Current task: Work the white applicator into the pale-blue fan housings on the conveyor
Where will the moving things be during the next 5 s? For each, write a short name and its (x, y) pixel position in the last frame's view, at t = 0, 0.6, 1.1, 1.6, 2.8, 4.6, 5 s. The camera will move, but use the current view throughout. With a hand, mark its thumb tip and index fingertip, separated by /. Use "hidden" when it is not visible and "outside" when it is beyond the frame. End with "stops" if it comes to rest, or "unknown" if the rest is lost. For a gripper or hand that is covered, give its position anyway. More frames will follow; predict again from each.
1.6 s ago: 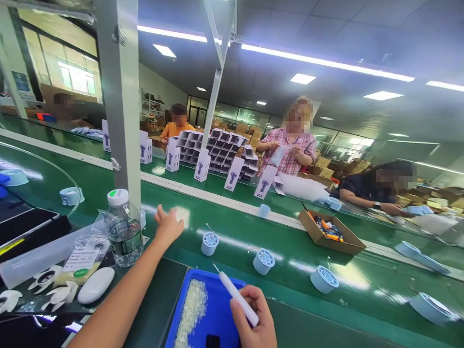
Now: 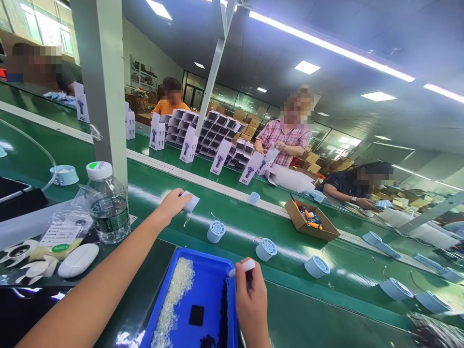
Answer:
white applicator pen: (242, 268) (241, 268) (211, 302) (246, 268) hidden hidden (230, 272)
pale-blue fan housing: (190, 201) (186, 202) (195, 212) (235, 231) hidden (238, 215) (213, 223)
left hand: (193, 197)/(187, 200) (197, 192)/(192, 197) (208, 198)/(204, 205) (232, 222)/(222, 225) (243, 227)/(238, 229) (217, 226)/(214, 211) (200, 229)/(212, 231)
right hand: (239, 265)/(237, 273) (238, 265)/(236, 273) (208, 295)/(209, 304) (247, 273)/(246, 263) unknown

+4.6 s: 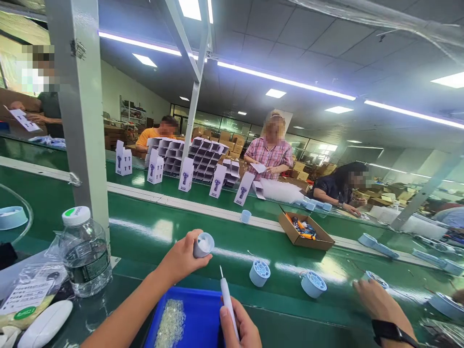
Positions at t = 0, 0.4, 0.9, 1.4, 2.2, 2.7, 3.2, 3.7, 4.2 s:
white applicator pen: hidden (221, 307) (207, 308) (207, 306) (232, 297) (213, 309) (230, 296) (209, 326) (234, 297)
pale-blue fan housing: (204, 245) (192, 254) (204, 265) stops
pale-blue fan housing: (54, 226) (54, 226) (54, 226) (115, 241) (164, 244) (168, 237) (170, 240) (166, 246) (186, 265)
left hand: (206, 254)/(202, 238) (190, 260)/(204, 260) (159, 239)/(157, 231) (146, 244)/(135, 237) (173, 240)/(169, 240) (184, 222)/(178, 228) (186, 221)/(182, 227) (191, 223)/(188, 230) (214, 245)/(202, 249)

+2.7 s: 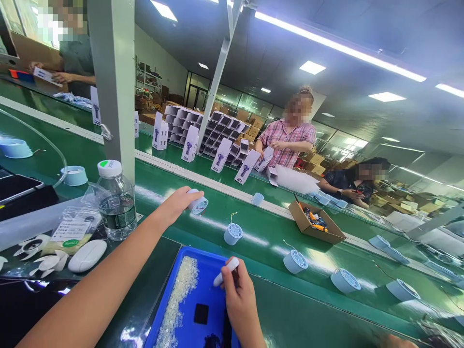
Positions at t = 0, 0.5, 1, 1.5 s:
white applicator pen: (226, 272) (242, 265) (224, 284) (248, 266)
pale-blue fan housing: (197, 202) (202, 205) (204, 209) (225, 228)
left hand: (203, 193)/(196, 198) (206, 191)/(200, 197) (211, 194)/(206, 201) (234, 218)/(219, 220)
right hand: (228, 266)/(225, 273) (241, 261)/(239, 268) (218, 283)/(215, 288) (250, 272)/(250, 264)

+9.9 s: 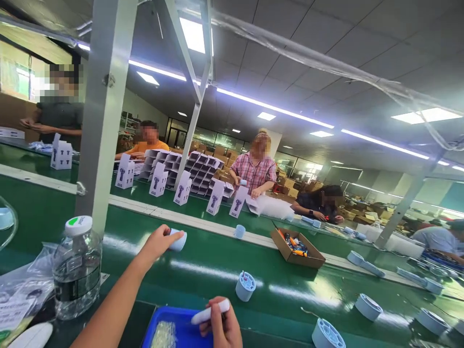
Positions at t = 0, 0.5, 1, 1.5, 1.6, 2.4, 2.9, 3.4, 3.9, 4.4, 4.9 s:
white applicator pen: hidden (201, 322) (208, 323) (230, 321) (229, 322) outside (235, 306) (236, 306) (222, 305) stops
pale-blue fan housing: (178, 240) (180, 239) (178, 240) (184, 246) (184, 247) (189, 251) (212, 264) (215, 265) (226, 266) (228, 269) (204, 249)
left hand: (183, 232)/(170, 235) (185, 227)/(183, 231) (184, 226)/(182, 232) (192, 232)/(188, 238) (192, 233)/(188, 238) (199, 236)/(195, 244) (219, 253)/(208, 257) (222, 253)/(211, 258) (227, 247)/(217, 262) (226, 249)/(217, 266) (212, 249)/(198, 243)

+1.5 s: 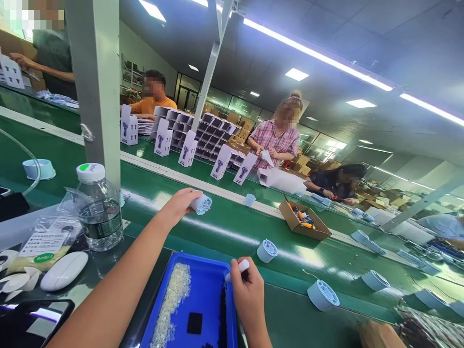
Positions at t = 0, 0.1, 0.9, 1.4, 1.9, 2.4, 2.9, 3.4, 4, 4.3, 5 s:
white applicator pen: (238, 270) (237, 270) (204, 297) (245, 260) (247, 260) (232, 257) (234, 258) (233, 258) (214, 270) (213, 271) (238, 270)
pale-blue fan housing: (202, 204) (202, 204) (207, 209) (233, 224) (238, 226) (253, 230) (257, 232) (223, 209) (213, 227) stops
pale-blue fan housing: hidden hidden (130, 202) (130, 202) (130, 202) (130, 202) (130, 202) (130, 202) (130, 202) (130, 202) (185, 205)
left hand: (204, 192)/(200, 197) (205, 193)/(200, 198) (212, 197)/(207, 204) (232, 214)/(220, 217) (236, 215)/(223, 218) (242, 209)/(230, 222) (241, 211)/(230, 225) (225, 210)/(210, 203) (203, 211)/(201, 210) (186, 200)/(185, 206) (192, 205)/(185, 199)
right hand: (234, 261)/(238, 276) (231, 262)/(235, 278) (201, 290)/(205, 302) (248, 260)/(243, 254) (250, 259)/(244, 254) (234, 262)/(225, 258) (239, 262)/(221, 255) (235, 263)/(232, 253) (216, 267)/(212, 268) (214, 269)/(210, 269) (234, 262)/(235, 274)

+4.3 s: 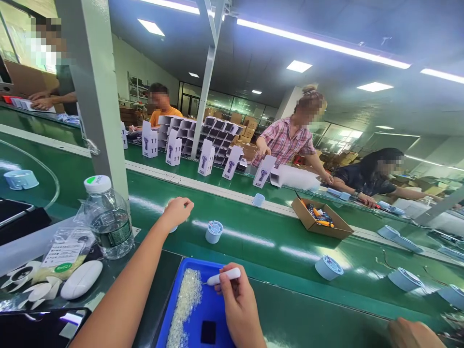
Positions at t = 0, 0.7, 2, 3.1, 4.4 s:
white applicator pen: (223, 276) (249, 274) (240, 279) (243, 261) (226, 281)
pale-blue fan housing: (173, 226) (190, 210) (225, 218) (286, 233) (213, 225)
left hand: (193, 205)/(192, 210) (198, 209)/(192, 204) (228, 208)/(222, 215) (251, 215)/(241, 229) (199, 226)/(211, 227)
right hand: (224, 274)/(220, 274) (244, 266)/(247, 279) (247, 275)/(244, 269) (244, 268)/(232, 258) (225, 276)/(221, 282)

